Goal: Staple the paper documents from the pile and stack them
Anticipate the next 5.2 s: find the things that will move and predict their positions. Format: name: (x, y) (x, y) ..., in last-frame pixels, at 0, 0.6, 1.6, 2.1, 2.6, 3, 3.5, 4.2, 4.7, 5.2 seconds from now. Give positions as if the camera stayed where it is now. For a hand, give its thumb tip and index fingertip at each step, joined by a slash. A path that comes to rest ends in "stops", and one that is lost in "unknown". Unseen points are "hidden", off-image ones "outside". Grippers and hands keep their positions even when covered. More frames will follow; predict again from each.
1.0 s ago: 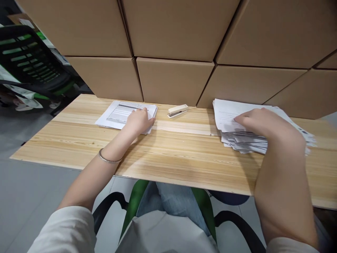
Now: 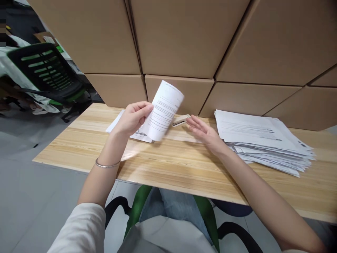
printed text sheet: (162, 111) (185, 141) (187, 152) hidden hidden hidden hidden hidden hidden hidden
printed text document: hidden (130, 123) (184, 122) (192, 132) (190, 125) (191, 136) (185, 150) (188, 150) (187, 150) (179, 131)
left hand: (154, 107)/(154, 113) (159, 126)/(151, 123) (157, 110)/(152, 117) (165, 122)/(160, 123) (168, 121)/(167, 115) (165, 123)/(164, 115) (163, 133)/(167, 127) (167, 131)/(171, 125) (168, 131)/(168, 122) (167, 123)/(170, 114)
right hand: (192, 128)/(187, 117) (192, 138)/(195, 135) (200, 137)/(199, 141) (212, 129)/(209, 128) (208, 128)/(207, 122) (207, 132)/(209, 121) (202, 143)/(195, 133) (178, 132)/(173, 120) (175, 133)/(172, 121) (173, 147)/(170, 129)

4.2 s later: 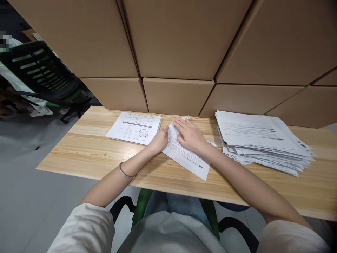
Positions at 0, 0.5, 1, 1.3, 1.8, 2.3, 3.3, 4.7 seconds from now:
printed text document: (189, 153) (188, 152) (179, 137) (198, 126) (255, 112) (254, 126) (257, 130) (257, 130)
printed sheet with stamped table: (134, 128) (134, 128) (134, 128) (134, 128) (134, 128) (134, 128) (179, 123) (195, 143)
printed text document: hidden hidden hidden hidden hidden hidden (121, 127) (130, 128)
left hand: (168, 133)/(171, 126) (168, 133)/(168, 123) (167, 127)/(170, 118) (166, 123)/(167, 114) (156, 118)/(157, 113) (157, 128)/(149, 126) (156, 111)/(158, 116) (148, 121)/(149, 125)
right hand: (179, 134)/(173, 122) (176, 135)/(172, 122) (174, 152)/(171, 135) (210, 140)/(202, 125) (245, 136)/(233, 125) (239, 135)/(231, 122) (207, 127)/(193, 120) (210, 134)/(208, 139)

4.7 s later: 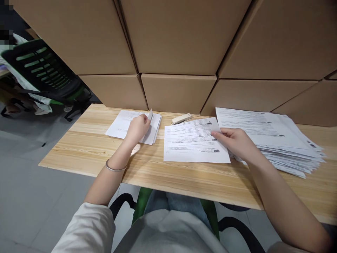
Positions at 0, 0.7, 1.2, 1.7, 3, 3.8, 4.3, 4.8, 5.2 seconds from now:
printed sheet with stamped table: (195, 142) (226, 143) hidden hidden hidden hidden hidden hidden hidden
printed text document: (129, 126) (196, 125) (199, 125) (195, 129) (187, 150) (171, 147) (221, 115) (256, 125) (256, 128)
left hand: (147, 119)/(149, 123) (162, 115)/(160, 117) (164, 121)/(161, 110) (168, 121)/(169, 122) (168, 130)/(170, 132) (162, 130)/(161, 129) (166, 120)/(165, 121) (160, 125)/(152, 120) (160, 129)/(151, 123)
right hand: (211, 133)/(210, 138) (221, 124)/(219, 127) (212, 129)/(214, 128) unknown

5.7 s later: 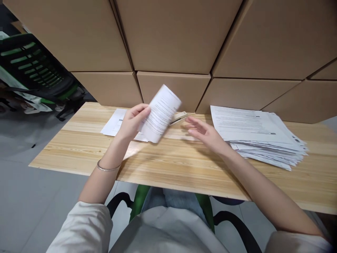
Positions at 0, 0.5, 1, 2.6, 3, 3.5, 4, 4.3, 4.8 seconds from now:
printed text sheet: (161, 114) (191, 115) (195, 113) hidden hidden hidden hidden hidden hidden
printed text document: (113, 123) (113, 123) (129, 124) (191, 129) (184, 150) (183, 148) (182, 148) (181, 149) (167, 125)
left hand: (150, 109)/(152, 112) (155, 116)/(149, 117) (148, 118)/(147, 122) (169, 122)/(169, 118) (165, 134)/(164, 126) (165, 130)/(168, 126) (166, 128)/(169, 125) (166, 129)/(167, 123) (162, 118)/(163, 116)
right hand: (190, 130)/(185, 122) (210, 119)/(208, 122) (214, 119)/(211, 125) (209, 123)/(210, 129) (203, 138)/(197, 131) (197, 133)/(199, 121) (174, 130)/(168, 118) (172, 131)/(168, 118) (168, 153)/(167, 128)

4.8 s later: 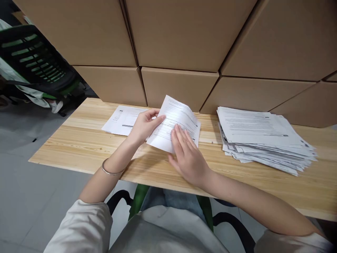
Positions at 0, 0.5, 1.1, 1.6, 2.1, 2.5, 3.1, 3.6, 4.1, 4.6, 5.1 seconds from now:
printed text document: (175, 125) (238, 102) (254, 127) (263, 129) stops
printed sheet with dark stripe: (122, 121) (122, 121) (122, 121) (164, 113) (188, 125) (196, 128) (214, 130) hidden hidden hidden hidden
document with oval stamp: hidden hidden hidden (121, 122) (121, 122) (121, 122) (178, 110) (197, 124) (196, 125) (187, 146) (184, 148)
left hand: (166, 117)/(167, 115) (164, 115)/(162, 107) (167, 129)/(158, 119) (157, 110)/(159, 118) unknown
right hand: (171, 153)/(172, 127) (229, 127)/(215, 108) (249, 136)/(238, 126) (201, 131)/(195, 126) (202, 128)/(201, 124) (207, 130)/(206, 133) (210, 128)/(210, 133) (232, 124)/(211, 117) (211, 126)/(209, 126) (204, 137)/(205, 139) (206, 138)/(209, 142)

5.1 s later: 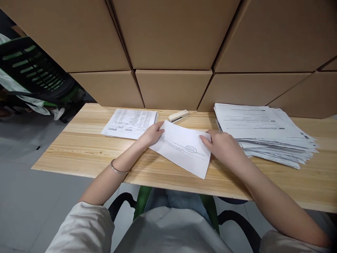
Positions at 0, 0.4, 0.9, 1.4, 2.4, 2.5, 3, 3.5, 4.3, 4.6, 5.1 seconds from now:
document with oval stamp: (183, 148) (184, 146) (184, 147) (174, 147) (254, 121) (254, 122) (260, 126) stops
printed form sheet: (130, 124) (130, 124) (130, 124) (130, 124) (130, 124) (130, 124) (165, 115) (196, 122) (207, 131) (216, 126) (224, 117)
sheet with black banner: hidden hidden hidden hidden hidden hidden (117, 125) (117, 125) (168, 114) (173, 117) (186, 123)
left hand: (164, 130)/(167, 123) (166, 127)/(167, 120) (166, 127)/(166, 120) (161, 129)/(163, 129) (155, 124)/(147, 122) (155, 124)/(147, 122) (152, 112)/(154, 117) (156, 123)/(144, 115) (148, 107)/(147, 112) (151, 112)/(150, 115) (156, 114)/(153, 108)
right hand: (204, 136)/(208, 140) (178, 128)/(171, 116) (172, 130)/(169, 119) (162, 147)/(167, 122) (242, 134)/(229, 124) (237, 134)/(228, 125) (199, 130)/(194, 118) (206, 125)/(205, 124) (203, 127)/(203, 127) (212, 123)/(212, 117) (220, 126)/(209, 122)

